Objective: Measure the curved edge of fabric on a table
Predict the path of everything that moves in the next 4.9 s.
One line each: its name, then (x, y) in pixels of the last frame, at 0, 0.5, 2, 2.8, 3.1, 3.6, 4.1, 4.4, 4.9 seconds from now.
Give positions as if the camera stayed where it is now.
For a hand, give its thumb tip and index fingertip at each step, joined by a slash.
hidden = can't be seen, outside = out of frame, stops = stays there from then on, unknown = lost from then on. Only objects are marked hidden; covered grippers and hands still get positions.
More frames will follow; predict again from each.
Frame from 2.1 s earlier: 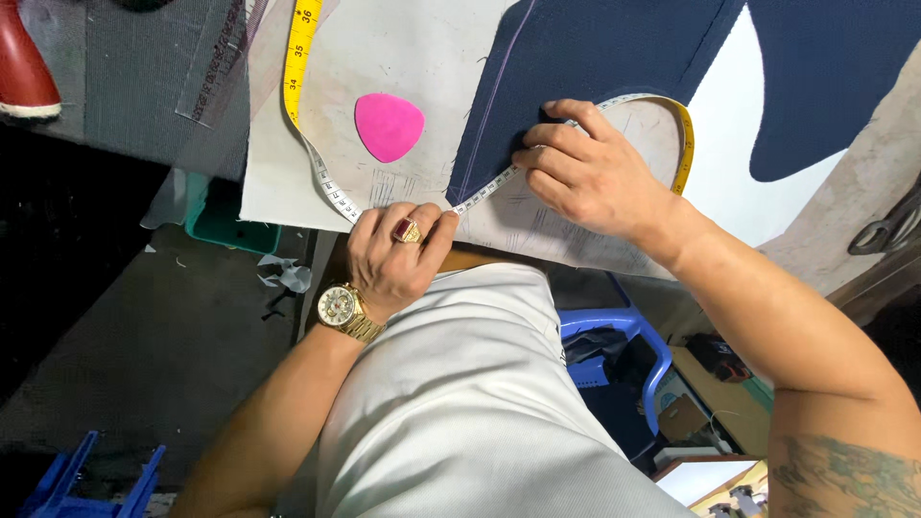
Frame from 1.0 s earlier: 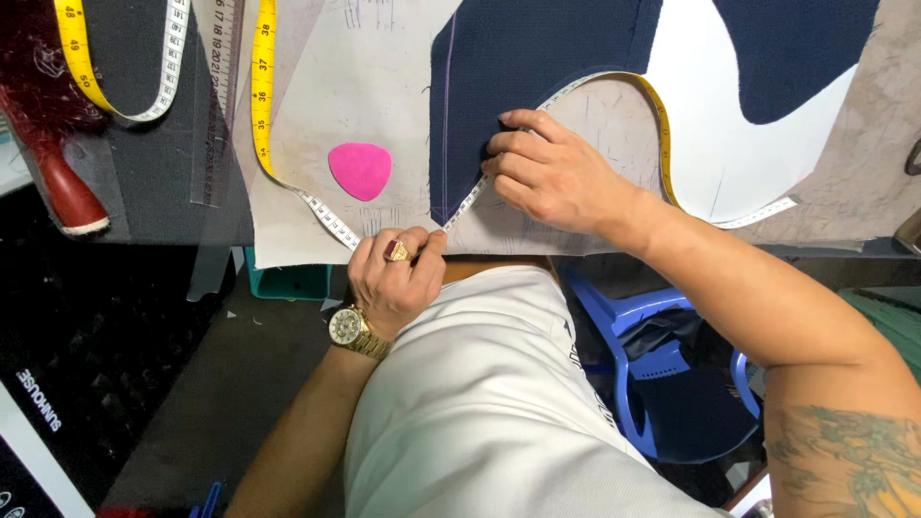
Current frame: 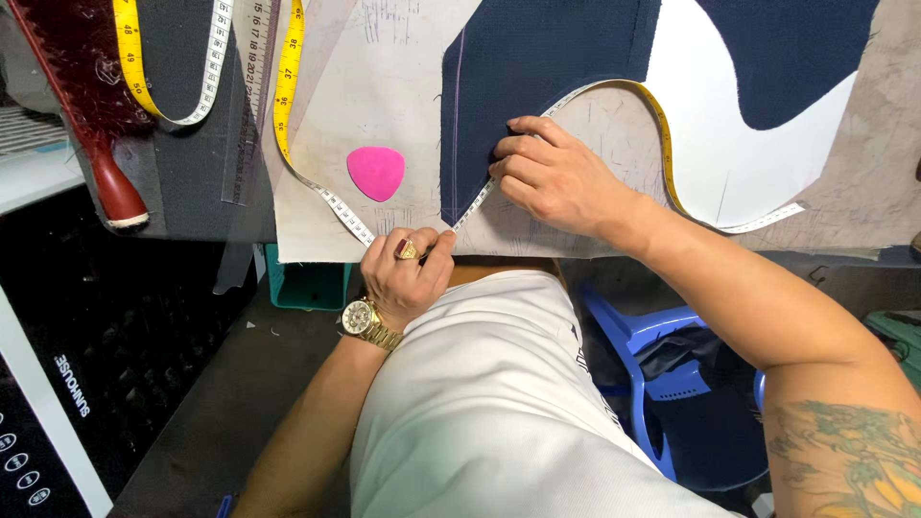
yellow and white measuring tape: (345, 214) (346, 215) (546, 228) (631, 170) (686, 117) (635, 86) (685, 113) (715, 151) (689, 163)
left hand: (444, 239)/(451, 232) (445, 238)/(453, 234) (511, 257)/(560, 225) (427, 126)/(467, 94) outside (748, 280)/(750, 249) (784, 251)/(794, 244) (808, 225)/(819, 223) (815, 204)/(815, 205)
right hand: (481, 181)/(501, 177) (479, 179)/(504, 181) (568, 263)/(569, 258) (781, 241)/(782, 244) (819, 243)/(803, 246) (754, 265)/(750, 256) (817, 249)/(806, 246) (853, 219)/(845, 226) (830, 195)/(832, 205)

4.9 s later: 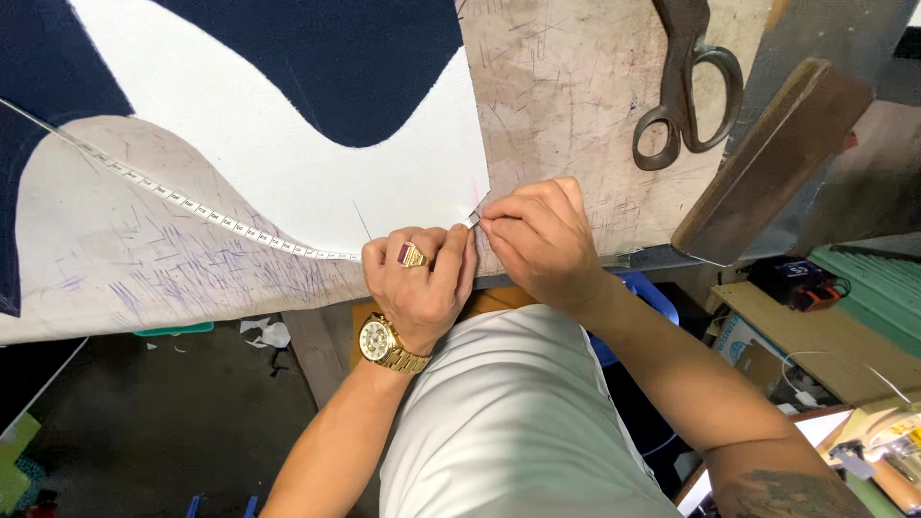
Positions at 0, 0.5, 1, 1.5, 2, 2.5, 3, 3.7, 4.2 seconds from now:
yellow and white measuring tape: (216, 217) (224, 219) (217, 220) (223, 226) (225, 228) (222, 226) (204, 226) (200, 222) (183, 208)
left hand: (464, 229)/(463, 231) (466, 229)/(466, 229) (463, 225)/(463, 229) (435, 257)/(431, 254) (426, 255)/(424, 259) (427, 257)/(425, 258) (386, 280)/(388, 276) (397, 274)/(398, 266) (402, 270)/(398, 271)
right hand: (486, 214)/(488, 228) (484, 215)/(489, 230) (473, 223)/(476, 238) (464, 238)/(475, 236) (458, 241)/(471, 238) (427, 266)/(441, 261) (428, 266)/(445, 258) (437, 259)/(454, 256) (415, 278)/(424, 276)

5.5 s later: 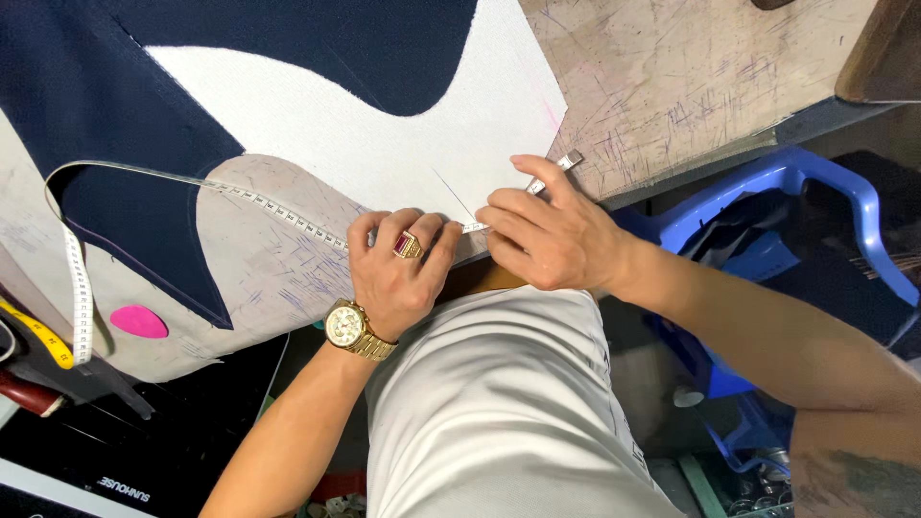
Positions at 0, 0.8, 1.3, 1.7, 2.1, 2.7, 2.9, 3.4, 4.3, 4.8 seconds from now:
yellow and white measuring tape: (273, 209) (245, 203) (245, 203) (235, 205) (228, 205) (165, 191) (162, 191) (146, 181) (348, 213) (335, 210)
left hand: (457, 233)/(456, 229) (406, 236)/(415, 231) (412, 225)/(413, 227) (411, 228)/(412, 230) (413, 230)/(411, 232) (354, 225)/(360, 219) (357, 223)/(359, 218) (359, 224)/(356, 217) (319, 192)/(316, 194) (315, 202)/(311, 195)
right hand: (484, 228)/(493, 237) (471, 236)/(485, 243) (474, 236)/(485, 242) (458, 237)/(470, 246) (423, 233)/(432, 248) (425, 234)/(431, 252) (429, 234)/(430, 250) (397, 235)/(404, 253) (377, 221)/(384, 246) (350, 214)/(359, 237)

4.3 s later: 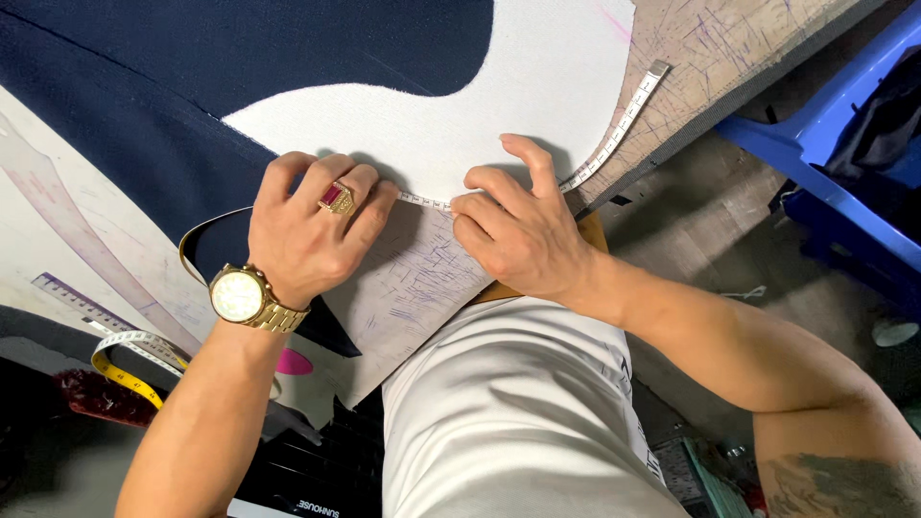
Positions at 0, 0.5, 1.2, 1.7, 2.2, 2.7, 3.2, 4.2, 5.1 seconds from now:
yellow and white measuring tape: (424, 201) (411, 201) (360, 186) (367, 184) (363, 183) (147, 224) (127, 253) (128, 236) (128, 253)
left hand: (390, 187)/(389, 192) (388, 198)/(385, 194) (341, 189)/(333, 171) (345, 188)/(348, 185) (336, 186)/(342, 181) (334, 187)/(335, 179) (325, 183)/(328, 178) (291, 205)/(309, 185) (291, 191)/(305, 186)
right hand: (455, 201)/(469, 226) (426, 200)/(442, 222) (390, 193)/(405, 215) (387, 186)/(400, 210) (382, 186)/(395, 210) (345, 175)/(358, 198) (339, 178)/(358, 204) (341, 170)/(351, 198) (306, 180)/(317, 192)

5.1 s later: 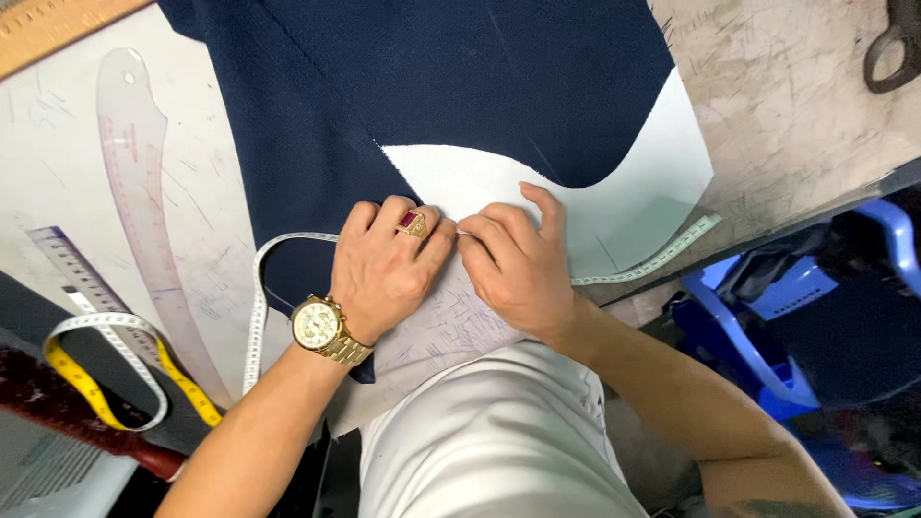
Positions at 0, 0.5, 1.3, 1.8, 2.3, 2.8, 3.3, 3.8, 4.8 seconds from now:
yellow and white measuring tape: (266, 249) (252, 280) (255, 293) (248, 318) (239, 337) (255, 378) (286, 385) (294, 417) (306, 388)
left hand: (450, 235)/(448, 230) (366, 239)/(393, 236) (393, 238)/(408, 242) (405, 232)/(415, 244) (392, 239)/(406, 243) (363, 273)/(379, 264) (372, 264)/(395, 263) (407, 264)/(414, 260) (389, 251)/(396, 252)
right hand: (462, 228)/(460, 239) (464, 229)/(466, 252) (465, 227)/(466, 243) (465, 228)/(461, 240) (430, 230)/(436, 243) (422, 232)/(436, 250) (431, 229)/(439, 245) (429, 241)/(445, 248) (435, 238)/(449, 245)

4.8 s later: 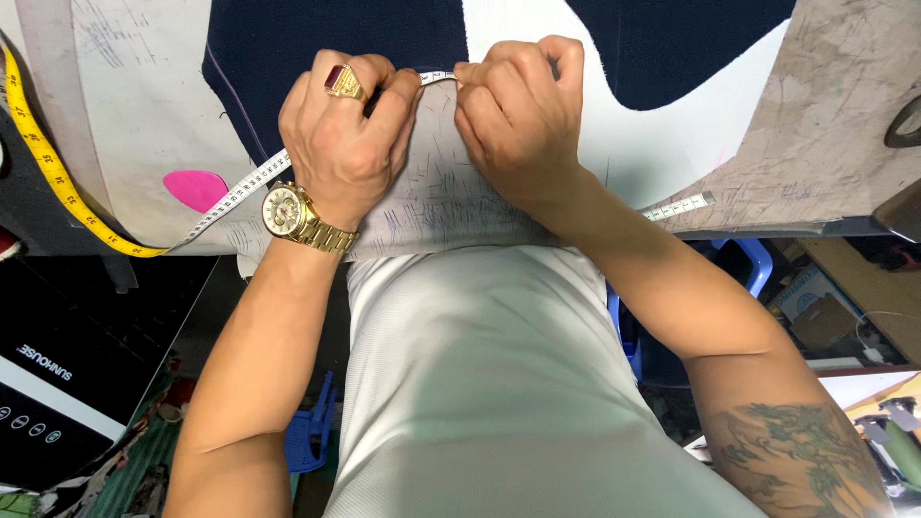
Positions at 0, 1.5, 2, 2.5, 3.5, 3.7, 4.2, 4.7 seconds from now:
yellow and white measuring tape: (237, 194) hidden hidden (40, 38) (203, 243) (210, 241) (220, 223) (219, 216)

